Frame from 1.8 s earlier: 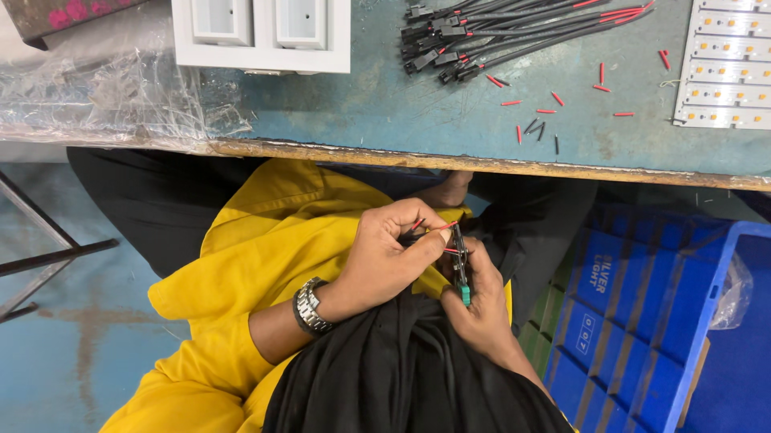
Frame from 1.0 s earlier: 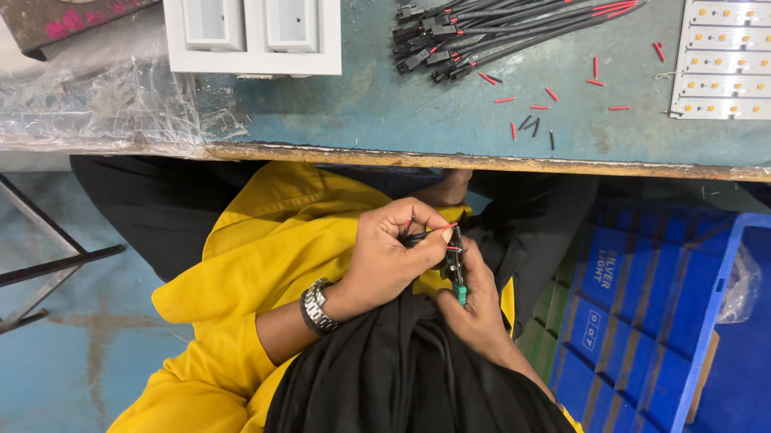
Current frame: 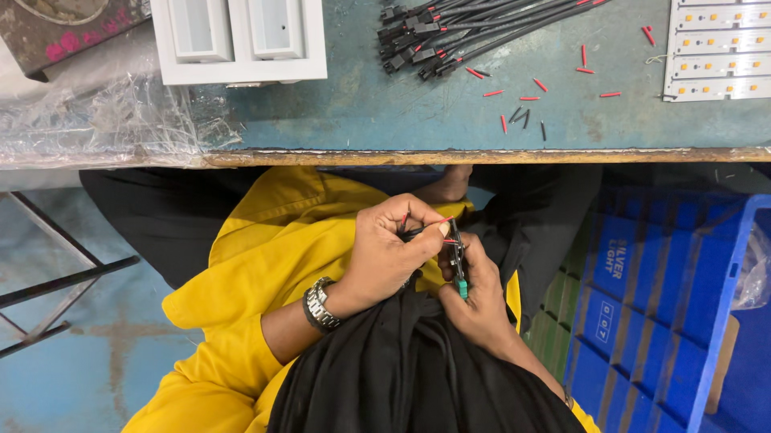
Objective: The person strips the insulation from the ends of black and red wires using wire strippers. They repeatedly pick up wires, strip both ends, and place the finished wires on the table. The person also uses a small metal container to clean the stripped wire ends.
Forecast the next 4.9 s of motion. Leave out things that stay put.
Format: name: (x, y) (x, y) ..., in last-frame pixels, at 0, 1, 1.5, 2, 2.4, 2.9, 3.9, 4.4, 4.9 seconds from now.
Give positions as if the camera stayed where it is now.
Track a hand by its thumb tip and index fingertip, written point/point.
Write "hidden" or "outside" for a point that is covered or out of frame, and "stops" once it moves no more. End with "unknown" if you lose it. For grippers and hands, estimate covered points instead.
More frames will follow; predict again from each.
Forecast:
green-handled wire strippers: (457, 257) (557, 254) (479, 277) (478, 272) (478, 269) (479, 266) (578, 252) (544, 262) (488, 258)
small bunch of black and red wires: (417, 232) (409, 232) (413, 240) (426, 259) (427, 258) (428, 258) (429, 225) (433, 223) (431, 236)
left hand: (440, 227)/(438, 228) (431, 227)/(427, 231) (437, 228)/(433, 218) (445, 238)/(440, 234) (447, 241)/(433, 242) (447, 245)/(436, 241) (433, 214)/(432, 218) (437, 216)/(436, 213) (447, 233)/(438, 232)
right hand: (451, 284)/(442, 245) (531, 308)/(529, 247) (484, 329)/(450, 272) (480, 311)/(453, 256) (481, 305)/(460, 256) (484, 302)/(471, 272) (546, 298)/(553, 235) (520, 311)/(510, 248) (490, 302)/(462, 245)

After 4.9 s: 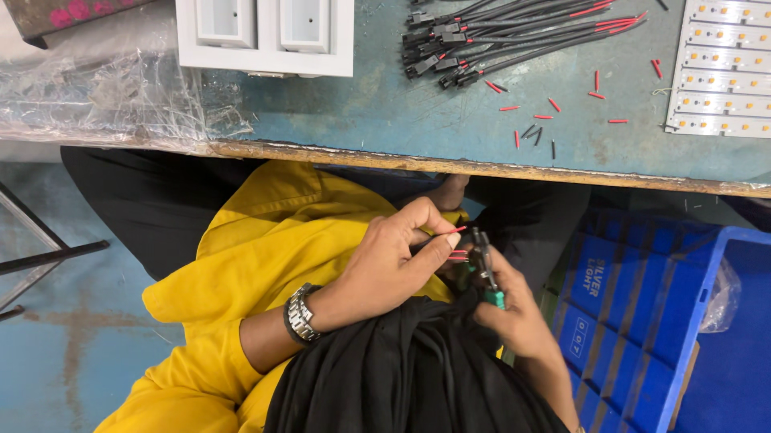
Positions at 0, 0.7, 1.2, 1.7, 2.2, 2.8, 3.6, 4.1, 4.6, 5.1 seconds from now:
green-handled wire strippers: (484, 269) (472, 272) (466, 271) (464, 268) (474, 272) (472, 280) stops
small bunch of black and red wires: (434, 244) (422, 245) (425, 244) (424, 242) (437, 249) (439, 264) stops
left hand: (450, 242)/(441, 240) (435, 245)/(436, 247) (449, 242)/(452, 240) (448, 242)/(450, 237) (444, 242)/(445, 241) (452, 256)/(448, 263) (452, 254)/(452, 263) stops
right hand: (483, 313)/(459, 254) (467, 317)/(444, 264) (458, 307)/(446, 254) (455, 293)/(452, 261) (484, 291)/(491, 256) (465, 322)/(450, 267) (459, 310)/(444, 264) (461, 306)/(448, 271) stops

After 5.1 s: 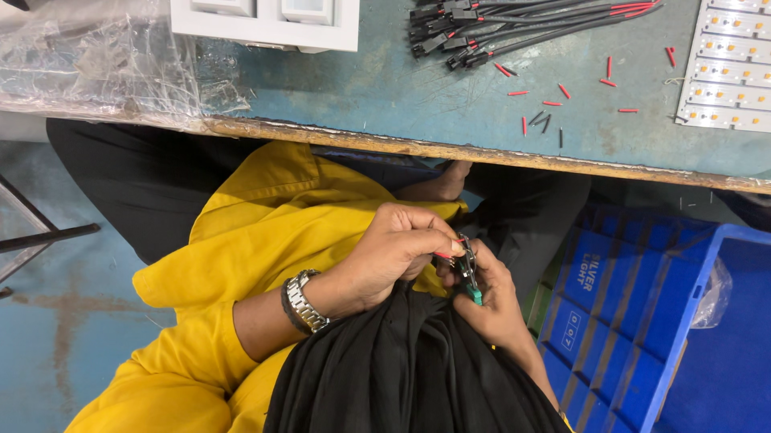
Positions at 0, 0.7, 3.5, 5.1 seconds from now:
green-handled wire strippers: (467, 269) (484, 278) (721, 125) (717, 124)
small bunch of black and red wires: (438, 254) (454, 269) hidden hidden
left hand: (451, 244)/(455, 251) (468, 256)/(469, 263) unknown
right hand: (461, 297)/(446, 260) (465, 299)/(472, 264) (651, 195)/(672, 93) (653, 192)/(670, 93)

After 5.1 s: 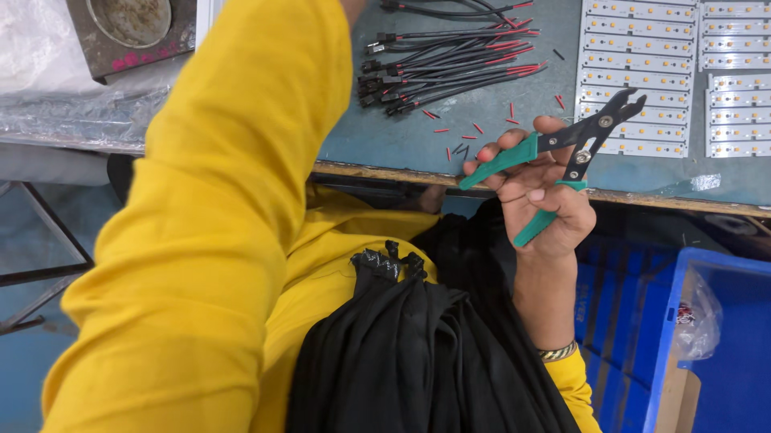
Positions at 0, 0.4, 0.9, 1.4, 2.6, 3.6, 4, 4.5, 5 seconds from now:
green-handled wire strippers: (573, 147) (572, 148) (574, 149) (577, 153) (565, 253) (455, 286) (447, 286) (435, 250) (425, 257)
small bunch of black and red wires: hidden hidden hidden hidden (453, 129) (371, 222) (357, 220) (354, 223) (359, 233)
right hand: (541, 200)/(539, 126) (540, 202)/(538, 127) (538, 202)/(539, 129) (544, 206)/(550, 133) (517, 282)/(541, 207) (428, 302)/(420, 258) (419, 302)/(414, 259) (425, 290)/(415, 244) (409, 294)/(397, 244)

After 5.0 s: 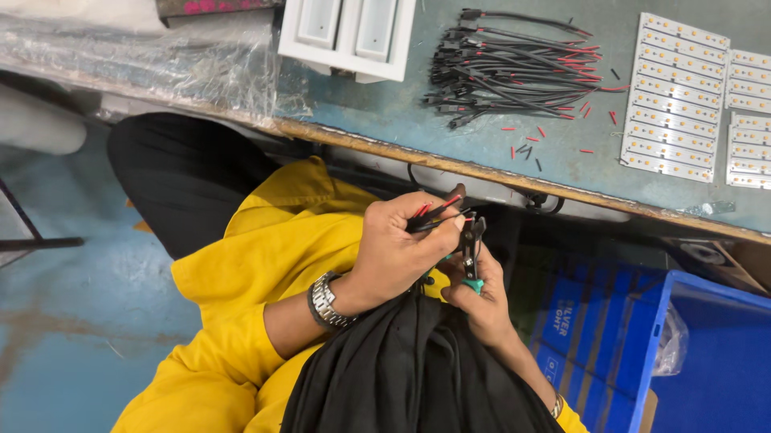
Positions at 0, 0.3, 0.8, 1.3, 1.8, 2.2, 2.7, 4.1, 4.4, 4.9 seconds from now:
green-handled wire strippers: (471, 254) (478, 252) (486, 247) (482, 245) (469, 246) (467, 246) (468, 244) (607, 269) (496, 254) (470, 262)
small bunch of black and red wires: (425, 220) (430, 218) (446, 199) (437, 207) (428, 212) (426, 212) (426, 211) (419, 206) (435, 219) (440, 222)
left hand: (457, 223)/(457, 223) (456, 224)/(451, 219) (467, 213)/(463, 199) (463, 214)/(460, 212) (461, 217)/(459, 218) (460, 218)/(459, 220) (459, 217)/(459, 221) (461, 191)/(450, 199) (463, 233)/(462, 240) (470, 234)/(471, 240)
right hand: (451, 290)/(443, 239) (455, 284)/(451, 232) (469, 262)/(469, 221) (458, 268)/(464, 228) (459, 264)/(453, 225) (460, 267)/(451, 233) (460, 265)/(452, 238) (557, 283)/(580, 250) (479, 295)/(471, 240) (461, 300)/(448, 238)

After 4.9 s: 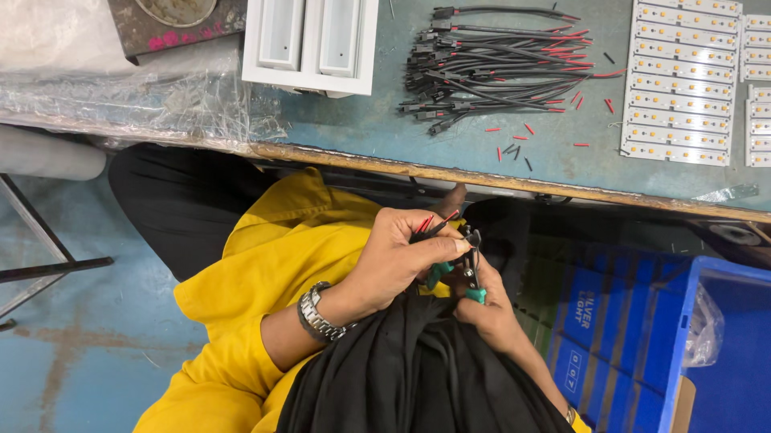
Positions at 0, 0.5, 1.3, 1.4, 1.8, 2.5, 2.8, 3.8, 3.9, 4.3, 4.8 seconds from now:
green-handled wire strippers: (469, 267) (467, 273) (468, 273) (468, 272) (511, 278) (516, 278) (518, 288) (531, 291) (535, 288) (536, 285) (534, 266)
small bunch of black and red wires: (426, 233) (421, 233) (420, 232) (421, 231) (418, 231) (442, 239) (440, 245) (436, 244) (433, 245) (436, 246) (424, 244)
left hand: (458, 244)/(459, 249) (452, 248)/(452, 258) (450, 249)/(450, 259) (451, 247)/(448, 259) (439, 245)/(438, 251) (450, 247)/(453, 236) (461, 247)/(456, 243) (459, 244)/(463, 234) (460, 245)/(462, 233) (466, 249)/(466, 234) (449, 248)/(448, 243)
right hand: (461, 307)/(445, 243) (464, 301)/(447, 268) (465, 296)/(457, 272) (465, 294)/(458, 273) (506, 290)/(516, 256) (501, 326)/(489, 269) (506, 339)/(481, 281) (495, 328)/(496, 271) (495, 324)/(502, 270) (499, 321)/(504, 266) (506, 318)/(509, 251)

